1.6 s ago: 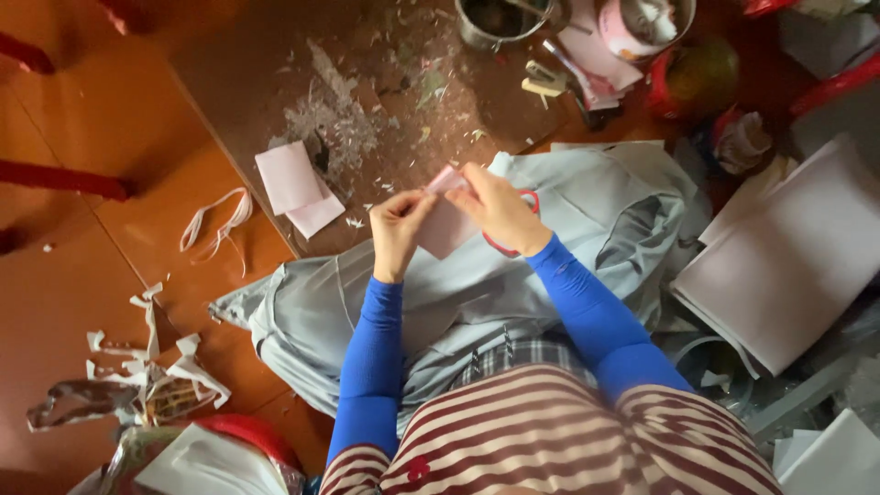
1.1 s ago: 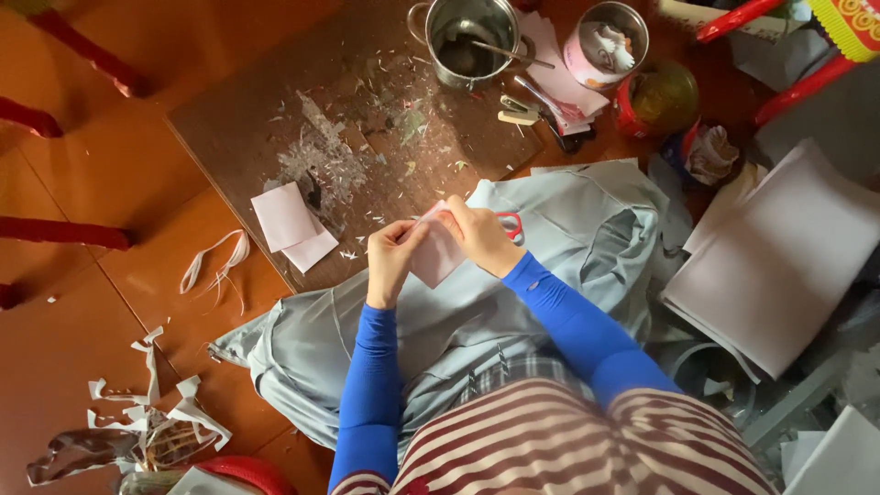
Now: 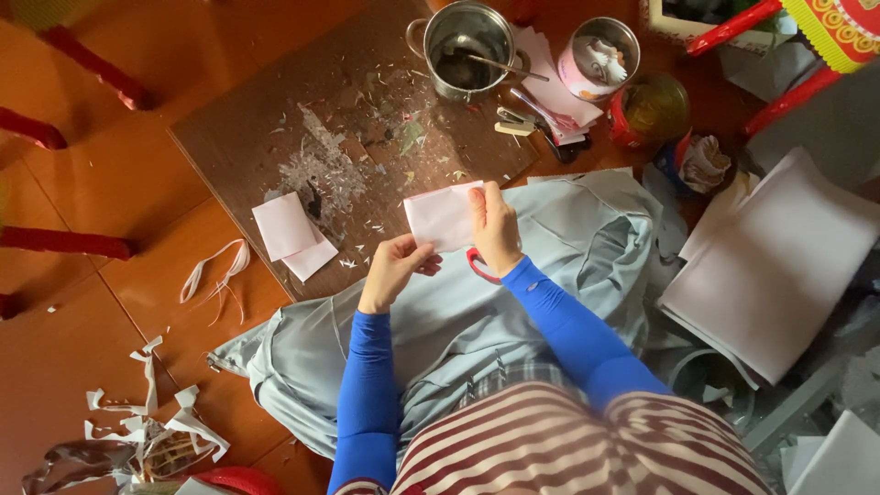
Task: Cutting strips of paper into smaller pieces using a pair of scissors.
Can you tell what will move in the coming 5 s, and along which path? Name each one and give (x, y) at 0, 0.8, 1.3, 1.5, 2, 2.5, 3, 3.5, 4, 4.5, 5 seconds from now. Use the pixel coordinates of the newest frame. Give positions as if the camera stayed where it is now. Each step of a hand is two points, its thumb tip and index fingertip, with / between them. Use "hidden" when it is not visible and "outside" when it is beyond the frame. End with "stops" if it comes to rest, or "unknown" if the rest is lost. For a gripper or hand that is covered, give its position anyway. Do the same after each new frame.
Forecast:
folded pale pink paper: (443, 217) (432, 237) (430, 240) (432, 239) (446, 220) (450, 213) (441, 206) (433, 211) (380, 214) (419, 238) (411, 192)
left hand: (428, 246)/(436, 247) (394, 228)/(405, 233) (386, 227)/(399, 235) (384, 226)/(397, 231) (426, 240)/(436, 244) (434, 243)/(437, 258) (413, 235)/(426, 250) (429, 243)/(414, 211) (375, 230)/(387, 230) (409, 244)/(413, 243) (413, 234)/(418, 221)
right hand: (474, 191)/(478, 193) (455, 206)/(462, 209) (451, 211)/(457, 210) (452, 211)/(459, 210) (474, 193)/(480, 197) (483, 185)/(486, 190) (499, 180)/(463, 180) (465, 194)/(460, 198) (466, 201)/(461, 194) (433, 248)/(426, 240) (417, 207)/(416, 214)

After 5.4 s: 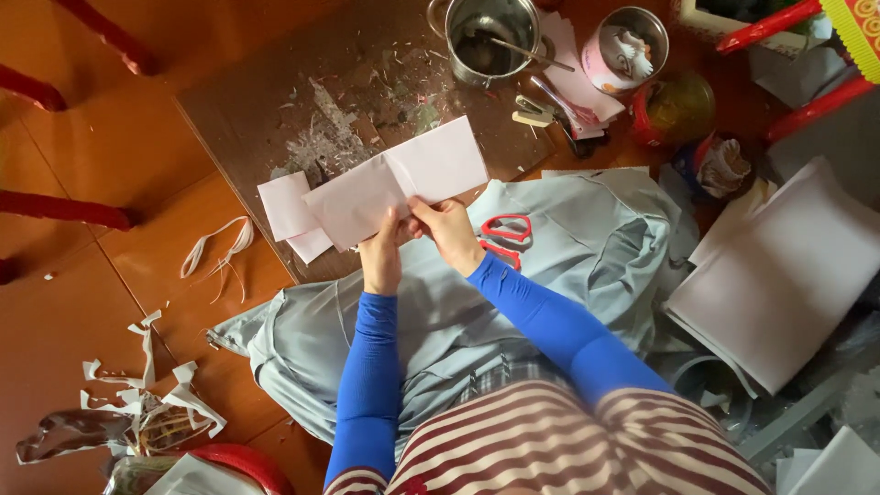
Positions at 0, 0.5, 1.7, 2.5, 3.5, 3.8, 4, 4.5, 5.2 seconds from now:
red-handled scissors: (495, 234) (495, 234) (495, 234) (475, 234) (455, 240) (403, 269) (365, 249) (351, 235) (359, 234)
folded pale pink paper: (395, 180) (382, 182) (386, 184) (372, 181) (343, 177) (337, 179) (349, 178) (372, 182) (376, 183)
left hand: (389, 210)/(399, 205) (374, 206)/(380, 203) (381, 207)/(388, 207) (369, 205)/(370, 201) (348, 208)/(348, 206) (341, 213)/(345, 210) (347, 213)/(350, 209) (369, 212)/(373, 208) (374, 213)/(377, 212)
right hand: (413, 200)/(409, 211) (466, 171)/(464, 175) (470, 179)/(465, 180) (472, 223)/(477, 216) (470, 257)/(465, 239) (428, 290)/(429, 285) (403, 268)/(402, 265) (396, 251)/(402, 257) (396, 253)/(406, 261)

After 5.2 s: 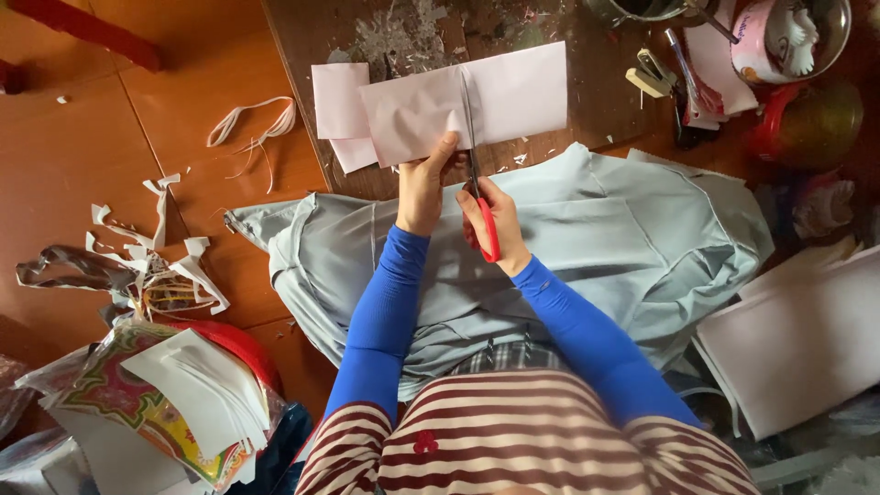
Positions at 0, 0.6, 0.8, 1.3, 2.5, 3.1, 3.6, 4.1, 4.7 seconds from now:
red-handled scissors: (474, 179) (484, 163) (482, 163) (479, 166) (554, 150) (550, 153) (547, 164) (519, 173) (506, 206)
folded pale pink paper: (463, 103) (478, 118) (435, 122) (463, 124) (493, 119) (493, 122) (491, 139) (469, 155) (433, 101)
left hand: (450, 137)/(452, 138) (466, 146)/(467, 144) (466, 141)/(467, 136) (484, 165)/(487, 158) (456, 136)/(465, 138) (482, 148)/(489, 137) (455, 131)/(472, 134) (428, 130)/(437, 128) (436, 143)/(440, 137)
right hand: (460, 192)/(466, 202) (469, 170)/(468, 181) (468, 166)/(470, 177) (489, 175)/(490, 151) (515, 173)/(535, 147) (521, 168)/(532, 148) (521, 178)/(531, 165) (499, 193)/(507, 179) (501, 211)/(497, 206)

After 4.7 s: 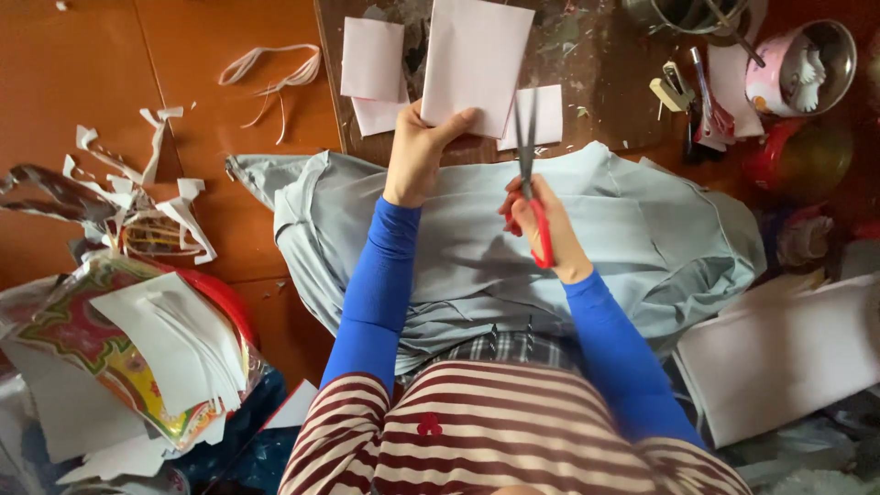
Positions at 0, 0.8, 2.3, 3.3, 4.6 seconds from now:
red-handled scissors: (528, 190) (508, 189) (504, 191) (502, 190) (498, 196)
folded pale pink paper: (474, 66) (483, 81) (486, 81) (497, 109) (482, 136)
left hand: (469, 111)/(472, 106) (473, 121)/(475, 112) (474, 123)/(478, 113) (481, 118)/(476, 129) (471, 110)/(470, 116)
right hand: (520, 194)/(513, 189) (494, 206)/(489, 190) (484, 205)/(490, 203) (484, 196)/(487, 203) (480, 203)/(480, 206)

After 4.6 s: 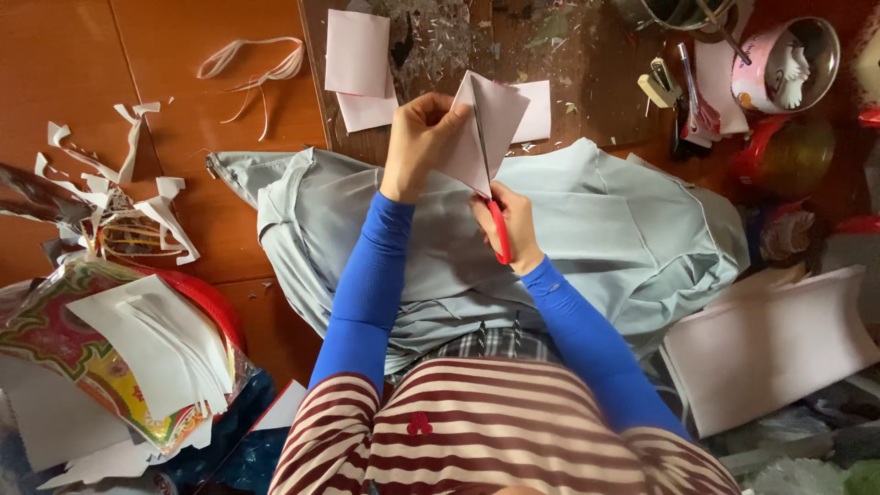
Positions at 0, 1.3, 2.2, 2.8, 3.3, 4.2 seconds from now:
red-handled scissors: (491, 193) (479, 143) (535, 181) (527, 172) (554, 164) (561, 159)
folded pale pink paper: (474, 131) (456, 152) (440, 75) stops
folded pale pink paper piece: (529, 113) (529, 113) (529, 113) (528, 111) (568, 107) (556, 170)
left hand: (464, 104)/(463, 110) (459, 104)/(462, 113) (414, 51)/(404, 35) (479, 81)/(484, 58) (495, 87)/(497, 68) (453, 139)/(462, 141)
right hand: (473, 200)/(473, 203) (465, 162)/(466, 150) (520, 190)/(518, 189) (517, 174)/(509, 180) (527, 167)/(533, 159) (530, 173)/(540, 151)

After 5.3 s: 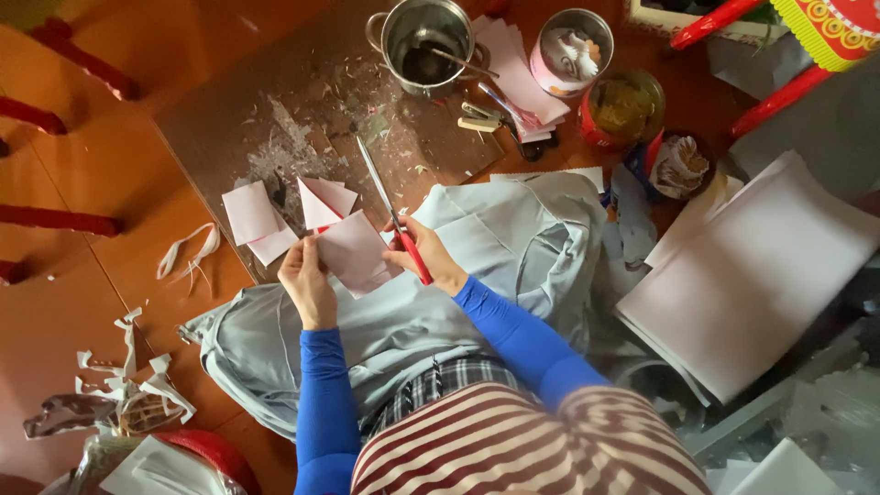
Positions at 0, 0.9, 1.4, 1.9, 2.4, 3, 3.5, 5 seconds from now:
red-handled scissors: (397, 226) (407, 215) (404, 220) (370, 279) (367, 282) (366, 284) (374, 287) (374, 281)
folded pale pink paper piece: (355, 252) (332, 232) (327, 223) (273, 240) (267, 252) (265, 252) (262, 254) (283, 256)
left hand: (307, 239)/(320, 236) (349, 246)/(343, 232) (355, 245)/(354, 240) (306, 248)/(301, 241) (304, 254)/(301, 247) (305, 256)/(301, 251) (304, 257)/(301, 251) (288, 227)/(293, 227)
right hand: (384, 258)/(386, 233) (387, 244)/(393, 220) (387, 242)/(391, 224) (371, 297)/(366, 288) (365, 305)/(363, 289) (363, 307)/(362, 292) (366, 306)/(369, 295) (367, 297)/(374, 299)

